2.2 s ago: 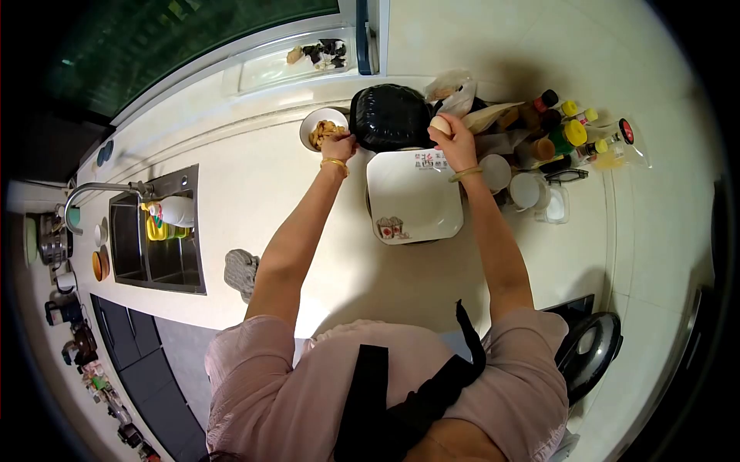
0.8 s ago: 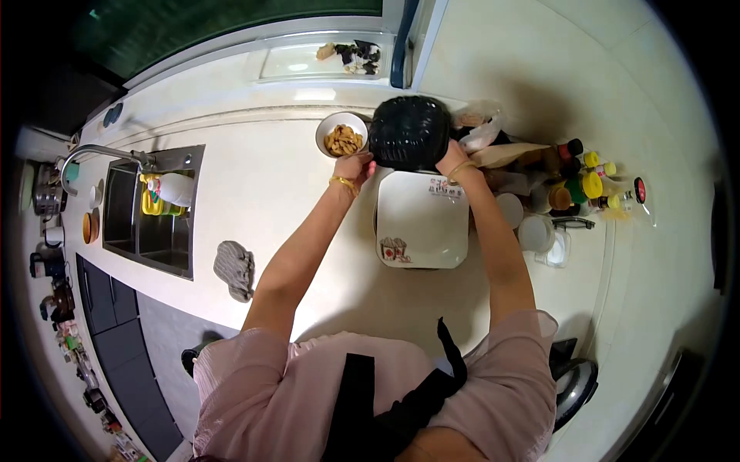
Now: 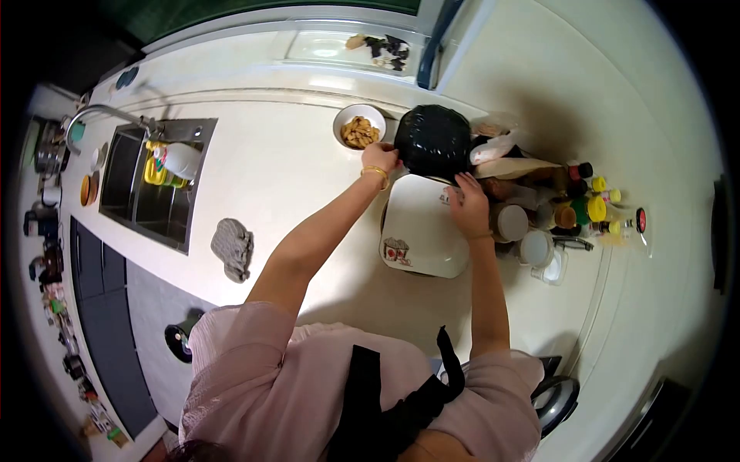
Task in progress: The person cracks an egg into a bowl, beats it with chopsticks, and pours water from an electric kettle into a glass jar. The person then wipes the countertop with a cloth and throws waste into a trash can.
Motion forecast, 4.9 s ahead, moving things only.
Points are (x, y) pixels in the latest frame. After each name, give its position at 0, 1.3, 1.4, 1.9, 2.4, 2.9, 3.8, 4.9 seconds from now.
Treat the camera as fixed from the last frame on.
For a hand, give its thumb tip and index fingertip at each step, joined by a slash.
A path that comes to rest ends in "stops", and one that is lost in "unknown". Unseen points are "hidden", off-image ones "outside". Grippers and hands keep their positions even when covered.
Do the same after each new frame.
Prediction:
gray cloth: (232, 248) (221, 260) (212, 280) (203, 262) stops
left hand: (396, 151)/(394, 149) (245, 277)/(243, 259) (226, 291)/(220, 270) (140, 321)/(141, 316) (123, 325)/(124, 322) (103, 308)/(104, 306) (87, 281)/(90, 281) (77, 288)/(78, 287)
right hand: (449, 191)/(455, 179) (189, 271)/(189, 268) (165, 282)/(165, 279) (108, 307)/(110, 304) (81, 280)/(85, 281) (76, 271)/(77, 269) (63, 247)/(66, 250) (63, 270)/(66, 268)

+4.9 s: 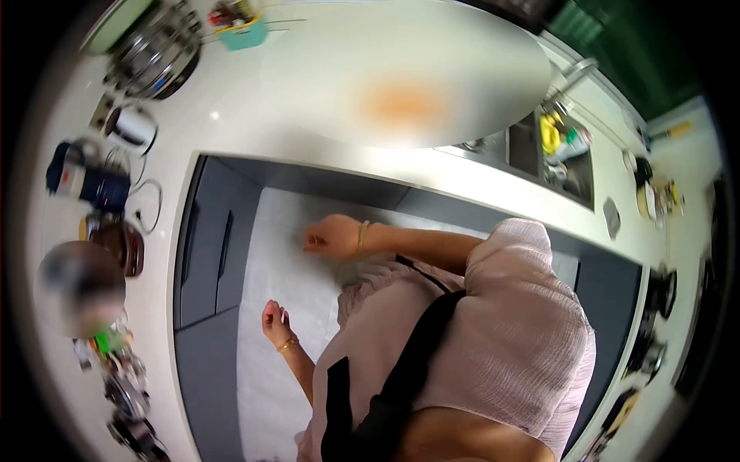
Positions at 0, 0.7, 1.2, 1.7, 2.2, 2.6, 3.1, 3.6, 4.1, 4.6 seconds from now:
gray cloth: (612, 217) (612, 217) (612, 217) (604, 211) (529, 187) (435, 165) (474, 132) (405, 141) (416, 146) (416, 146)
orange bowl: (402, 104) (402, 104) (402, 104) (402, 104) (402, 104) (402, 104) (402, 104) (380, 97) (319, 80) (302, 85)
small empty white bowl: (421, 73) (421, 73) (421, 73) (421, 73) (421, 73) (421, 73) (421, 73) (421, 73) (416, 75) (354, 93)
left hand: (274, 305)/(271, 303) (416, 150)/(412, 151) (468, 153)/(464, 154) (530, 174)/(526, 174) (523, 182)/(515, 172) (429, 204)/(415, 195) (395, 133)/(392, 137) (370, 115)/(370, 115) (309, 96)/(313, 97) (287, 90)/(297, 97)
right hand: (309, 252)/(319, 245) (554, 178)/(555, 180) (595, 219)/(595, 222) (603, 216)/(608, 215) (533, 190)/(528, 183) (448, 170)/(442, 158) (475, 137)/(476, 127) (419, 149)/(414, 134) (423, 89)/(415, 92) (361, 103)/(356, 105)

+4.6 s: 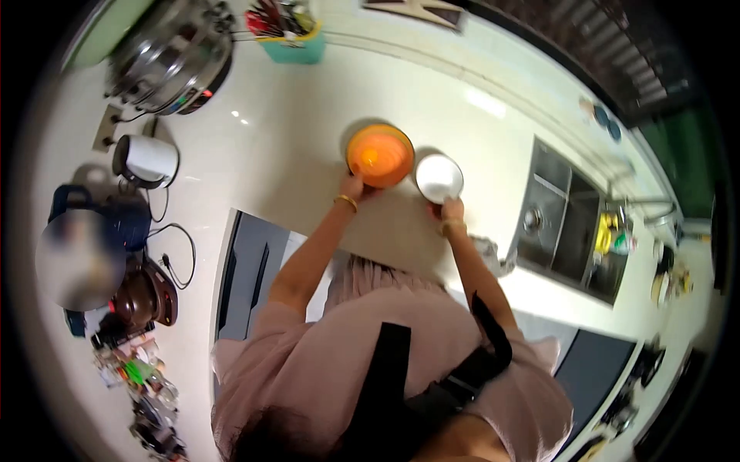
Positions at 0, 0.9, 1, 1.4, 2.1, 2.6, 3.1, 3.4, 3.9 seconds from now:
orange bowl: (379, 156) (382, 157) (382, 157) (382, 157) (382, 157) (382, 156) (400, 164) (467, 180) (558, 240)
pair of brown chopsticks: hidden (255, 11) (261, 8) (247, 5) (401, 166) (421, 176) (461, 209) (514, 230) (590, 268)
left hand: (359, 159)/(369, 164) (264, 24)/(254, 23) (270, 20)/(262, 18) outside (318, 151)/(327, 145) (369, 169)/(373, 172) (376, 160)/(376, 157) (448, 159)/(433, 158) (551, 226)/(533, 222)
right hand: (446, 195)/(438, 192) (437, 189)/(439, 191) (423, 190)/(424, 192) (416, 191)/(416, 196) (467, 160)/(441, 166) (431, 176)/(427, 177) (477, 212)/(466, 209) (538, 238)/(524, 232) (599, 277)/(591, 274)

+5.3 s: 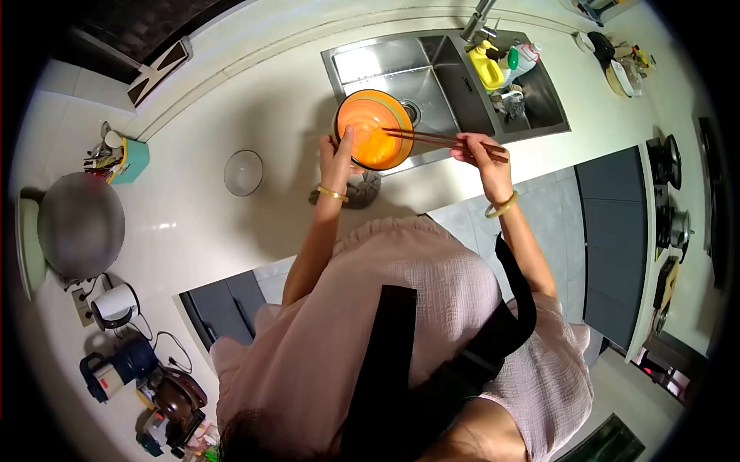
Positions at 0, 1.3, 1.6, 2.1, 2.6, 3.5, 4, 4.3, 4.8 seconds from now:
orange bowl: (373, 131) (373, 135) (373, 138) (374, 137) (332, 151) (299, 176) (320, 153) (337, 144) (352, 144)
pair of brown chopsticks: (443, 141) (442, 156) (440, 161) (435, 151) (398, 149) (360, 154) (392, 160) (408, 150) (419, 167)
left hand: (350, 128)/(342, 137) (355, 147)/(340, 144) (358, 149)/(339, 144) (357, 150)/(345, 149) (329, 165)/(307, 167) (296, 197)/(284, 200) (316, 174)/(299, 174) (332, 166)/(318, 164) (346, 165)/(324, 158)
right hand: (473, 138)/(461, 139) (469, 149)/(455, 150) (466, 155)/(454, 157) (472, 149)/(458, 149) (419, 129)/(410, 133) (383, 133)/(372, 139) (414, 142)/(403, 148) (439, 139)/(427, 141) (446, 157)/(434, 157)

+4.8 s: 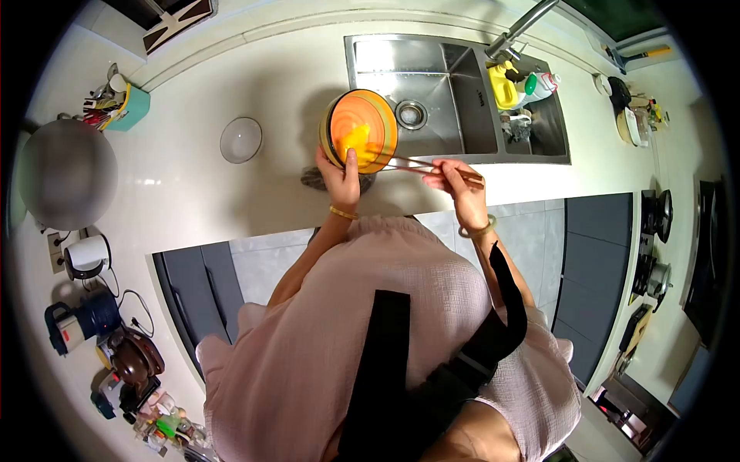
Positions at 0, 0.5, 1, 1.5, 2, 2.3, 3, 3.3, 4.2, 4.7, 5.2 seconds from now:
orange bowl: (360, 132) (358, 133) (356, 137) (359, 136) (359, 138) (346, 146) (256, 197) (221, 201) (199, 173) (188, 155) (180, 157)
pair of brown chopsticks: (422, 167) (424, 153) (422, 176) (428, 154) (431, 170) (423, 150) (282, 211) (217, 219) (150, 208) (152, 196) (149, 197)
left hand: (349, 151)/(327, 139) (344, 155)/(325, 145) (345, 156)/(325, 144) (345, 155)/(329, 146) (344, 153)/(328, 145) (335, 164)/(315, 160) (245, 229)/(236, 228) (203, 234)/(202, 233) (172, 197)/(187, 191) (168, 172)/(183, 173) (161, 185)/(178, 183)
right hand: (451, 163)/(439, 161) (454, 159)/(442, 155) (450, 170)/(437, 168) (459, 158)/(446, 156) (455, 161)/(440, 162) (452, 144)/(437, 144) (314, 164)/(308, 172) (254, 185)/(252, 191) (186, 205)/(182, 202) (180, 199)/(172, 194) (175, 196)/(168, 185)

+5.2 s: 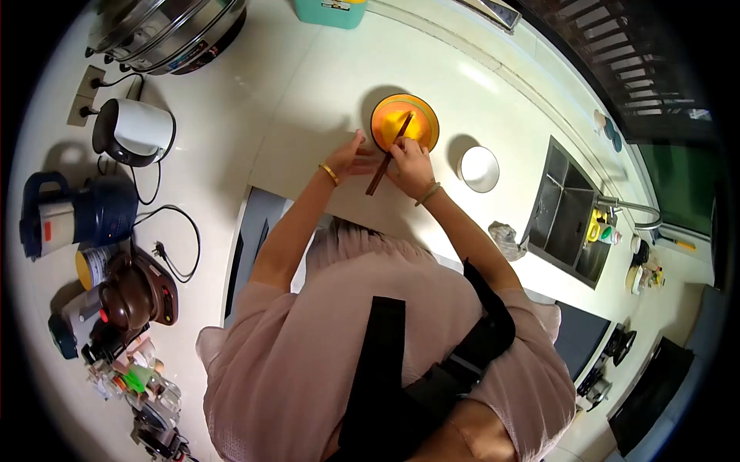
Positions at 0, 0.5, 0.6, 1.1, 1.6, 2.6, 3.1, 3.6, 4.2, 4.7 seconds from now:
clear glass mug with handle: hidden hidden hidden (170, 396) (170, 396) (170, 396) (167, 396) (179, 404) (180, 402) (226, 398)
small clear glass jar: hidden hidden hidden hidden (152, 378) (152, 378) (152, 378) (152, 378) (189, 395) (362, 424)
left hand: (358, 131)/(369, 142) (346, 172)/(354, 176) (337, 183)/(346, 184) (322, 233)/(324, 230) (291, 309)/(280, 304) (224, 426)/(223, 424) (177, 402)/(171, 407) (187, 415)/(187, 414) (183, 415)/(184, 409) (224, 417)/(224, 408)
right hand: (390, 166)/(392, 149) (382, 161)/(390, 144) (387, 160)/(392, 146) (423, 165)/(418, 144) (289, 283)/(303, 282) (175, 394)/(170, 385) (163, 386)/(152, 374) (158, 383)/(150, 372) (194, 402)/(191, 389) (351, 426)/(375, 417)

